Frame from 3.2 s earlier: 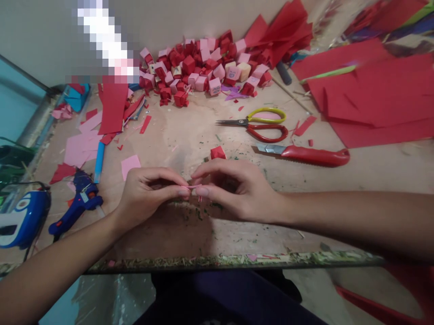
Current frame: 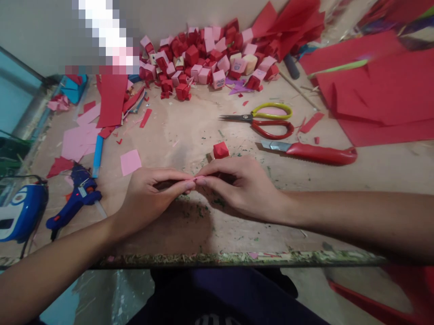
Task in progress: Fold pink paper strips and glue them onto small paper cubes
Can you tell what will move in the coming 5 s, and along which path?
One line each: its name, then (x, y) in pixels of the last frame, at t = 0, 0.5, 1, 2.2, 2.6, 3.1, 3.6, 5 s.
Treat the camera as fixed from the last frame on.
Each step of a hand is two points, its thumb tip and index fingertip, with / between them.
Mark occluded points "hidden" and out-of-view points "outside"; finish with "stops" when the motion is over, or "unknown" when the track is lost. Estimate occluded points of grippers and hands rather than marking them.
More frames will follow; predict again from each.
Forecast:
folded pink paper strip: (194, 181) (194, 184) (196, 175) (192, 177) (191, 174) (211, 174) (341, 179) (276, 176)
small red and cream paper cube: (220, 151) (220, 151) (220, 151) (220, 151) (220, 151) (220, 151) (220, 151) (218, 169)
left hand: (195, 182)/(197, 181) (195, 185)/(197, 192) (193, 186)/(195, 181) (191, 185)/(192, 179) (192, 181)/(192, 178) (169, 190)/(171, 185) unknown
right hand: (197, 177)/(196, 185) (194, 187)/(198, 194) (196, 174)/(200, 167) (190, 190)/(191, 178) (191, 181)/(190, 176) (212, 178)/(213, 177) (347, 185)/(335, 179) (281, 178)/(269, 175)

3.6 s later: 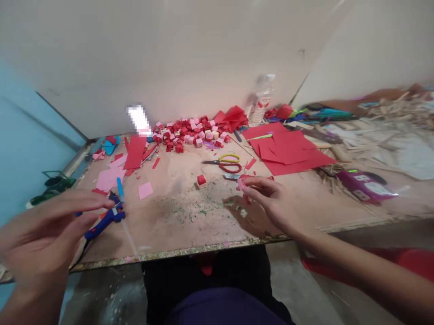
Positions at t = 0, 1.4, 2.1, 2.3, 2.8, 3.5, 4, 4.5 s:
folded pink paper strip: (241, 184) (222, 187) (199, 172) (199, 174) (198, 180) stops
small red and cream paper cube: (201, 181) (199, 189) (198, 194) stops
left hand: (98, 206)/(105, 202) (200, 193)/(201, 191) (198, 196)/(201, 194) (198, 196)/(200, 194) (197, 197)/(199, 194) (197, 198)/(199, 195) (196, 198)/(199, 195) (177, 194)/(182, 192)
right hand: (239, 185)/(242, 185) (223, 186)/(221, 188) (199, 172)/(200, 172) (200, 173)/(200, 174) (199, 179)/(198, 179) stops

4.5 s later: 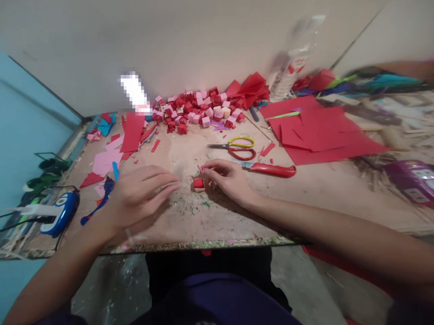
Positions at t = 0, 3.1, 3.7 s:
blue hot glue gun: (102, 199) hidden (173, 188)

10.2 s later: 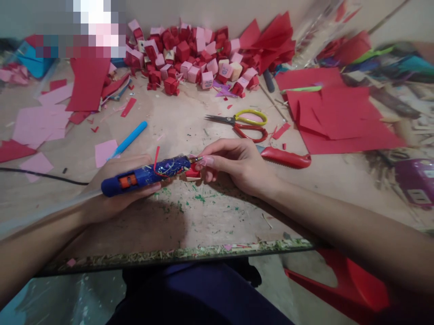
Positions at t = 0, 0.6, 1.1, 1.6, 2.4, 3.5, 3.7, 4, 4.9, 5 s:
folded pink paper strip: (199, 161) (198, 159) (193, 162) (188, 161) (199, 170) (195, 183) (195, 183) (194, 183) (195, 179) (194, 178)
small red and cream paper cube: (193, 173) (193, 173) (193, 173) (193, 173) (196, 176) (198, 187) stops
blue hot glue gun: (147, 175) (133, 154) (140, 149) (123, 153) stops
left hand: (163, 177)/(162, 183) (151, 164)/(160, 158) (133, 157)/(134, 147) (108, 163)/(121, 132) (190, 178)/(196, 172) (191, 188)/(196, 180) (189, 188)/(195, 182) (189, 189)/(194, 182) (189, 188)/(188, 192) (189, 187)/(190, 191)
right hand: (201, 159)/(201, 160) (199, 160)/(200, 159) (200, 162)/(196, 166) (203, 158)/(190, 167) (209, 166)/(200, 173) (209, 175)/(198, 185) (209, 176)/(199, 186) (208, 178)/(198, 187) (210, 184)/(199, 189) (211, 181)/(198, 188)

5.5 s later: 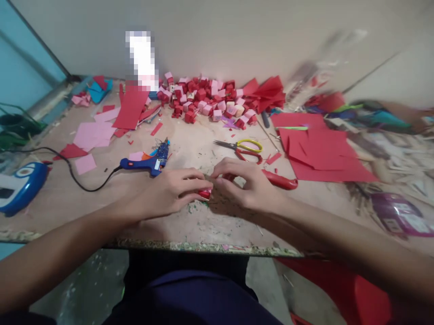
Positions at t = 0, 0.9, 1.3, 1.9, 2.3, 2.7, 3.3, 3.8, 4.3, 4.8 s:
small red and cream paper cube: (204, 193) (208, 196) (213, 186) (212, 188) (213, 187) (213, 187) (214, 189) (211, 187) (211, 187) (207, 186)
left hand: (203, 193)/(213, 189) (204, 199)/(210, 196) (203, 194)/(216, 189) (207, 195)/(213, 184) (206, 195)/(212, 182) (204, 193)/(210, 188) (203, 193)/(211, 191) (207, 196)/(212, 180) stops
right hand: (216, 180)/(210, 181) (211, 192)/(207, 192) (209, 189)/(205, 181) (208, 195)/(204, 184) (207, 191)/(203, 182) (207, 191)/(200, 185) (208, 193)/(202, 186) (206, 194)/(202, 184) (206, 196)/(202, 185) (208, 192)/(207, 182)

